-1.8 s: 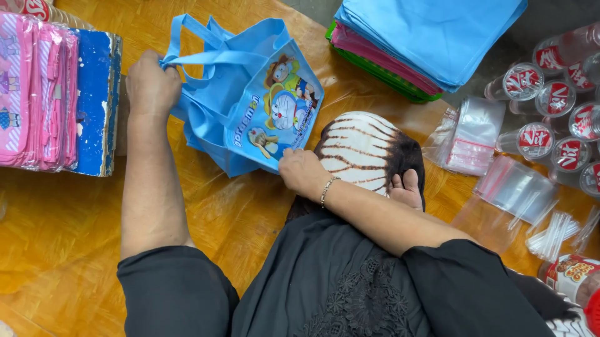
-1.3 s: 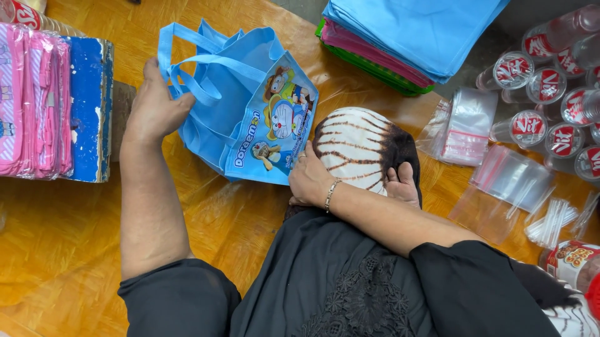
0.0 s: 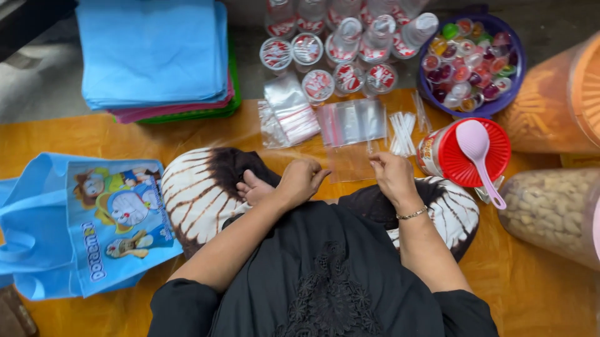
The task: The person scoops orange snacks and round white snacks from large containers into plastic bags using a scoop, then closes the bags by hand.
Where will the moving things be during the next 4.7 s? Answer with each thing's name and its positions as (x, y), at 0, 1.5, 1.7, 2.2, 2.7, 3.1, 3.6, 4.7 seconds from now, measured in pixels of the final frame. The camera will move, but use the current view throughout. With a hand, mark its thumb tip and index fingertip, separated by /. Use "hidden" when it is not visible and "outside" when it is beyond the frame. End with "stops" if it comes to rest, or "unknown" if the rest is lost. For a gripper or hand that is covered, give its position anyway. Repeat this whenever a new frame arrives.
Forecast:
small clear zip bag: (352, 163) (338, 152) (339, 154) (336, 156) (339, 162) (341, 161) (339, 161) (345, 162)
left hand: (329, 171)/(318, 180) (340, 132)/(333, 131) (351, 132)/(342, 134) (339, 139)/(340, 145) (346, 139)/(341, 143) (353, 145)/(346, 149) (347, 148)/(342, 153) (351, 152)/(343, 156)
right hand: (372, 162)/(368, 157) (352, 126)/(346, 131) (346, 139)/(342, 148) (335, 154)/(341, 163) (344, 150)/(345, 148) (341, 155)/(349, 152) (332, 161)/(342, 161) (352, 154)/(347, 163)

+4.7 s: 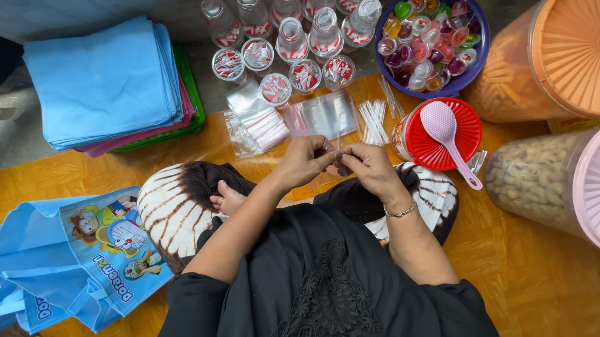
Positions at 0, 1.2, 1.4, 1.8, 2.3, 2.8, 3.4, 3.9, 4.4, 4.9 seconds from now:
small clear zip bag: (334, 165) (352, 171) (358, 165) (369, 162) (383, 155) (386, 156) (467, 130) (546, 94) (543, 88) (538, 93)
round orange ribbed lid: (572, 56) (572, 56) (572, 56) (572, 56) (572, 56) outside outside (595, 49) outside outside
pink-lidded tub of round white snacks: (548, 182) (548, 182) (548, 182) (548, 182) (548, 182) (548, 182) (548, 182) (548, 182) (548, 182) outside
left hand: (337, 154)/(331, 159) (360, 189)/(356, 132) (372, 189)/(361, 140) (371, 177)/(371, 145) (387, 156)/(368, 158) (389, 161)/(377, 155) (464, 142)/(455, 141) (551, 104)/(561, 89) (550, 101)/(553, 92) (548, 104)/(547, 94)
right hand: (338, 156)/(334, 166) (350, 158)/(348, 154) (356, 151)/(355, 148) (371, 158)/(374, 144) (507, 108)/(546, 89) (544, 97)/(550, 92) outside outside outside outside

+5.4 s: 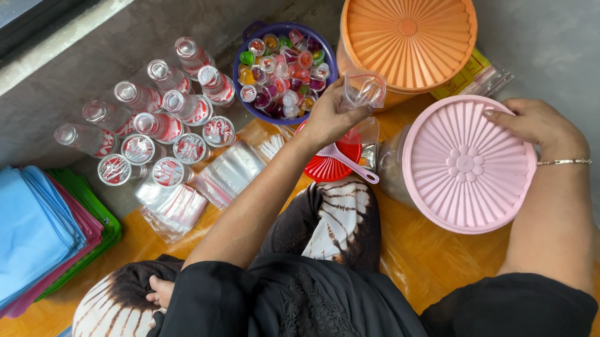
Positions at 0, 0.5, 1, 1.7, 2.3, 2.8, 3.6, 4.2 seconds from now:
small clear zip bag: (363, 97) (364, 78) (382, 99) (386, 98) (345, 124) (289, 151) (278, 126) (307, 125)
round orange ribbed lid: (408, 27) (408, 27) (409, 49) (417, 44) (502, 114) (460, 188) (504, 140) hidden
large clear tub of orange snacks: (389, 60) (389, 60) (391, 71) (403, 57) stops
pink-lidded tub of round white snacks: (457, 165) (439, 179) stops
pink plastic scoop: (337, 155) (337, 155) (337, 155) (337, 155) (337, 155) (337, 155) (384, 96) (480, 85)
left hand: (372, 109)/(372, 103) (378, 85)/(374, 79) (393, 103)/(386, 109) (399, 105)/(393, 106) (351, 136)/(356, 116) (300, 155)/(298, 141) (295, 136)/(277, 124) (318, 134)/(308, 123)
right hand: (487, 113)/(494, 126) (472, 39)/(507, 27) (474, 64)/(466, 55) (493, 39)/(499, 46) (593, 83)/(566, 69) (512, 152)/(549, 133) (386, 121)/(383, 100) (494, 91)/(504, 86)

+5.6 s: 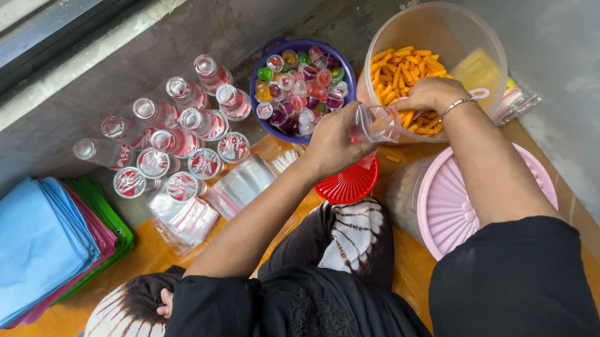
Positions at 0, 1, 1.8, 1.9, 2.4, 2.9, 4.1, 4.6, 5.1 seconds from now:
small clear zip bag: (377, 126) (440, 74) (442, 76) (442, 71) (449, 78) (439, 71) (413, 88) (400, 96) (378, 104)
pink plastic scoop: (448, 95) (502, 44) (551, 30) (553, 32) (573, 31) (561, 43) (527, 48) (515, 61) (460, 76)
scoopful of orange snack sticks: hidden (484, 28) (447, 75) (446, 70) (460, 71) (436, 90) (409, 108) (392, 123) (367, 122)
left hand: (383, 142)/(370, 122) (440, 97)/(415, 80) (455, 95)/(448, 73) (456, 84)/(446, 75) (452, 62)/(452, 58) (458, 73)/(438, 76) (426, 88)/(395, 89) (427, 86)/(400, 84) (393, 102)/(386, 99)
right hand: (390, 113)/(417, 111) (473, 33)/(496, 67) (466, 70)/(488, 37) (468, 73)/(484, 35) (473, 55)/(502, 41) (461, 74)/(473, 48) (443, 66)/(478, 68) (429, 81)/(446, 67) (467, 93)/(463, 72)

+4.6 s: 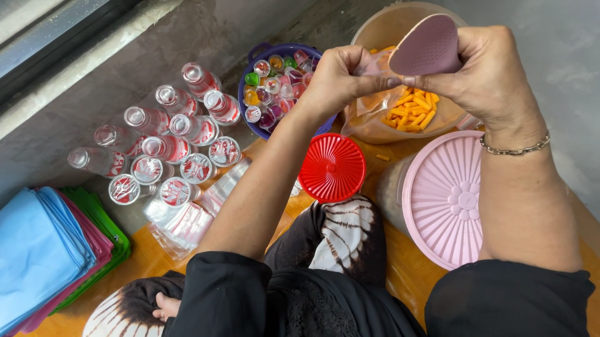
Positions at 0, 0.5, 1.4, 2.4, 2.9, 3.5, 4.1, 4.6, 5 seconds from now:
small clear zip bag: (371, 94) (354, 102) (354, 94) (360, 90) (393, 100) (407, 91) (384, 86) (390, 88) (393, 87)
pink plastic scoop: (430, 51) (430, 72) (408, 95) (397, 93) (460, 41) (473, 30) (427, 64) (447, 42) (444, 41)
scoopful of orange snack sticks: (366, 120) (344, 120) hidden hidden (377, 124) (392, 112) (370, 110) (371, 115) (378, 114)
scoopful of orange snack sticks: hidden hidden hidden hidden (425, 45) (410, 97) (380, 104) (382, 108) (384, 109)
left hand: (397, 82)/(371, 82) (368, 100)/(361, 97) (376, 111)/(375, 82) (372, 98)/(369, 82) (404, 95)/(409, 90) (418, 82)/(418, 79) (398, 76)/(387, 75) (403, 72)/(403, 85) (402, 68)/(400, 67)
right hand: (396, 78)/(412, 63) (447, 88)/(443, 68) (376, 103)/(412, 95) (369, 105)/(399, 114) (430, 51)/(476, 64) (455, 42)/(476, 35) (404, 78)/(429, 79) (419, 60)/(418, 57) (410, 71)/(417, 67)

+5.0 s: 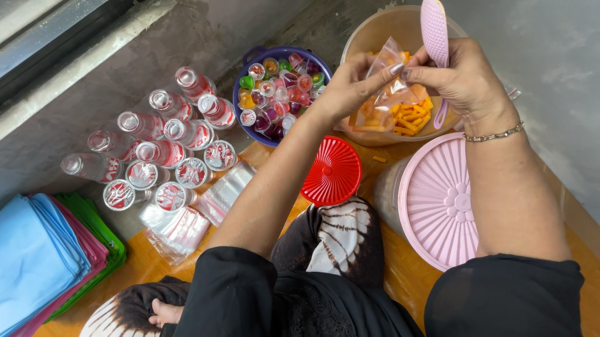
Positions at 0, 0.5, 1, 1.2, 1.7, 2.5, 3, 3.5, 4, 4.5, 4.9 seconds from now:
small clear zip bag: (386, 89) (392, 92) (405, 82) (406, 74) (394, 82) (392, 77) (384, 81) (372, 91) (382, 82) (349, 93) (348, 92)
pink plastic scoop: (436, 42) (438, 48) (425, 41) (430, 37) (409, 49) (435, 38) (415, 49) (398, 81) (475, 36) (414, 64) (396, 93)
scoopful of orange snack sticks: (378, 110) (382, 112) hidden hidden hidden (389, 87) (377, 94) (370, 95) (372, 91) (347, 97) (346, 97)
left hand: (395, 70)/(393, 69) (401, 61)/(386, 82) (387, 76)/(405, 55) (404, 71)/(392, 70) (382, 87)/(378, 79) (420, 127)/(387, 36) (399, 101)/(385, 55) (378, 97)/(373, 51) (401, 96)/(372, 62) (358, 110)/(340, 74) (363, 108)/(340, 72)
right hand: (403, 73)/(410, 69) (399, 83)/(408, 82) (400, 69)/(431, 81) (400, 69)/(418, 74) (396, 59)/(433, 79) (408, 71)/(407, 67) (373, 83)/(396, 72) (366, 91)/(391, 85) (478, 60)/(447, 32) (431, 65)/(426, 64) (414, 89)/(398, 85)

